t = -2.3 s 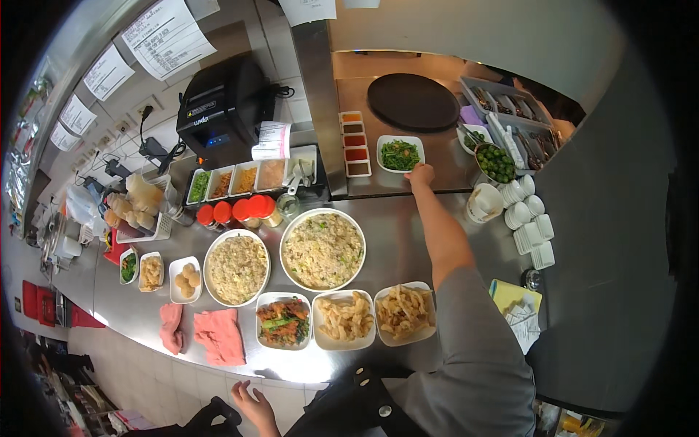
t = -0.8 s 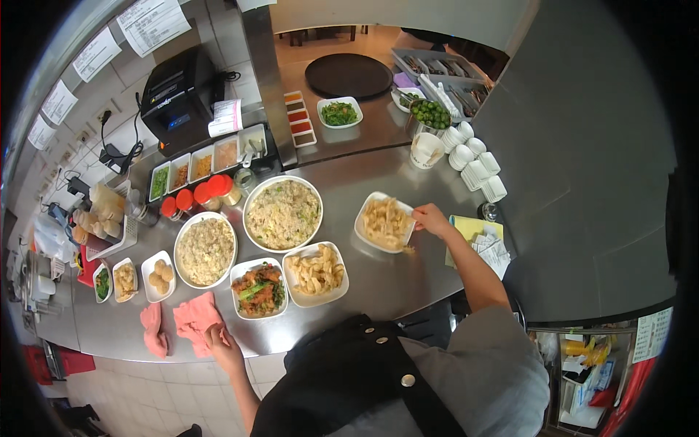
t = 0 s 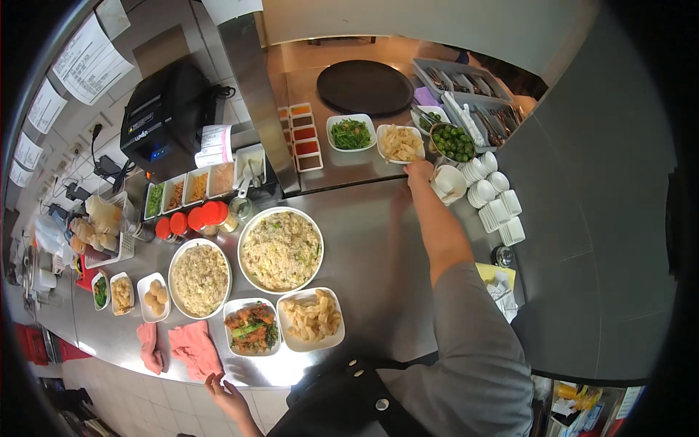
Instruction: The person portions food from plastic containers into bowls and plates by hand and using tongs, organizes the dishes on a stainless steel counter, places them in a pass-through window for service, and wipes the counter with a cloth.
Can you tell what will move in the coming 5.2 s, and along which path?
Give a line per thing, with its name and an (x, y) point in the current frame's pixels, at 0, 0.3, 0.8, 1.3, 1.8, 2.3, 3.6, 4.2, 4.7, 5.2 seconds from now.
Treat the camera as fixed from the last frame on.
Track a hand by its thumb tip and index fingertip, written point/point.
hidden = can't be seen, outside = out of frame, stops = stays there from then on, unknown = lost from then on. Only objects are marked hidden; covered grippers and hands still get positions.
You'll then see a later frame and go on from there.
white dish of pale fried strips: (400, 143) (399, 130) (337, 102) stops
white dish of pale fried pieces: (310, 319) (310, 319) (310, 319) (319, 320) (395, 207) (396, 175) (401, 151) stops
white dish of browned meat with greens: (251, 328) (251, 328) (251, 328) (251, 328) (252, 325) (251, 327) (354, 309) (357, 181) (352, 165) (352, 167)
flat folded pink cloth: (196, 349) (196, 349) (196, 349) (196, 349) (196, 349) (196, 349) (196, 349) (204, 350) (208, 349) (224, 351)
left hand: (225, 383)/(222, 375) (226, 382)/(223, 374) (226, 368)/(222, 362) (230, 346)/(227, 336) (233, 343)/(232, 335) (234, 347)/(231, 340) (232, 341)/(218, 333) (226, 359)/(209, 353) (227, 363)/(219, 358) (240, 341)/(229, 340)
right hand: (418, 155)/(413, 160) (420, 139)/(412, 146) (355, 263)/(351, 268) (348, 290)/(351, 297) (424, 213)/(418, 218) (417, 186)/(415, 190) (393, 300)/(386, 304) (384, 186)/(379, 191) (379, 174)/(375, 180) (315, 266)/(311, 270)

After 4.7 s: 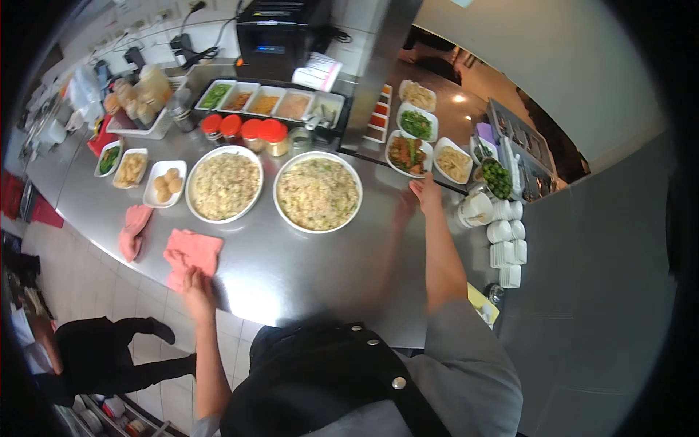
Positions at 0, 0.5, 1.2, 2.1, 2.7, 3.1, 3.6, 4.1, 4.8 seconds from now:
large bowl of fried rice with green flecks: (317, 192) (317, 192) (337, 211) (438, 217) stops
large bowl of fried rice: (224, 185) (224, 185) (227, 182) (349, 206) (365, 192) stops
long printed order ticket: outside outside outside outside outside outside outside (289, 242) (293, 241)
flat folded pink cloth: (193, 257) (212, 264) (210, 263) (210, 263) (210, 263) (212, 267) (193, 253) (188, 260) (188, 260)
left hand: (207, 278)/(200, 270) (235, 260)/(223, 254) (227, 207)/(215, 204) (325, 228)/(313, 205) (308, 224)/(297, 202) (225, 278)/(222, 264) (211, 259)/(206, 245) (280, 257)/(279, 244) (292, 265)/(287, 245)
right hand: (425, 173)/(419, 177) (340, 222)/(332, 225) (356, 235)/(349, 234) (436, 242)/(430, 237) (433, 241)/(428, 238) (369, 209)/(364, 202) outside (310, 249)/(305, 248) (306, 264)/(296, 257)

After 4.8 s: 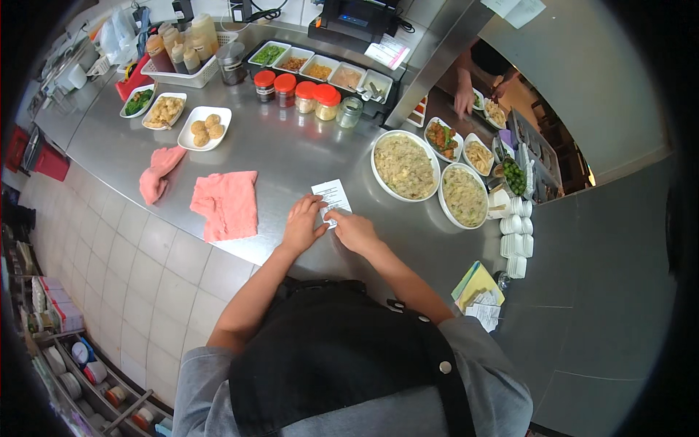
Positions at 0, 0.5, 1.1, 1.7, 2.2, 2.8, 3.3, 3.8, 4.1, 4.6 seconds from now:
long printed order ticket: (332, 201) (333, 203) (334, 202) (335, 202) (330, 82) outside stops
white dish of round fried balls: (204, 128) (204, 128) (204, 128) (204, 128) (204, 128) (204, 128) (203, 129) (220, 125) (276, 135) (314, 138)
left hand: (326, 226)/(324, 205) (325, 229)/(324, 205) (326, 230)/(327, 205) (325, 227)/(327, 202) (270, 202)/(260, 181) (250, 209)/(238, 194) (209, 137)/(200, 141) (214, 142)/(202, 136) (257, 148)/(252, 135) (269, 152)/(262, 140)
right hand: (340, 226)/(331, 218) (359, 220)/(351, 213) (356, 226)/(348, 216) (356, 207)/(354, 195) (368, 88)/(353, 78) outside (321, 256)/(313, 241) (359, 239)/(354, 230) (353, 236)/(349, 229) (351, 242)/(346, 236)

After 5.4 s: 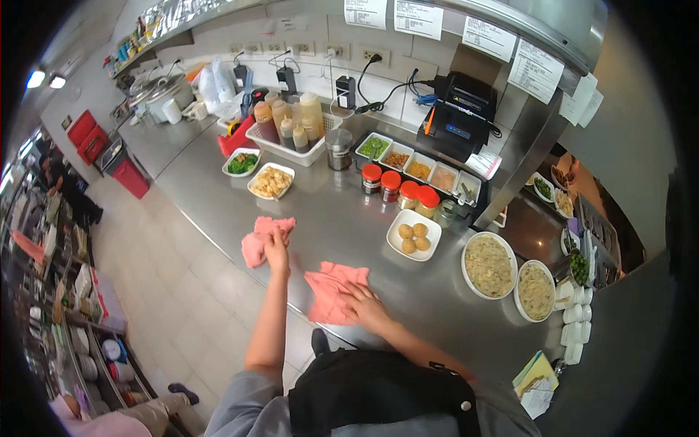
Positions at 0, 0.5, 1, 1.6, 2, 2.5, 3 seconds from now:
white dish of golden fried chunks: (271, 182) (275, 183) (334, 216) (348, 210) stops
flat folded pink cloth: (336, 292) (341, 278) (331, 278) (328, 267) stops
crumpled pink cloth: (264, 239) (264, 239) (264, 239) (246, 221) (179, 186) (159, 160) (156, 155)
left hand: (280, 229)/(282, 229) (278, 198)/(273, 193) (324, 226)/(329, 223) (191, 255)/(192, 258) (145, 233)/(147, 231) (126, 216)/(127, 213) (119, 172)/(122, 171)
right hand: (347, 311)/(342, 295) (343, 302)/(346, 284) (335, 302)/(336, 288) (244, 244)/(244, 230) (186, 192)/(183, 184) (160, 170)/(160, 160) (157, 157)/(162, 156)

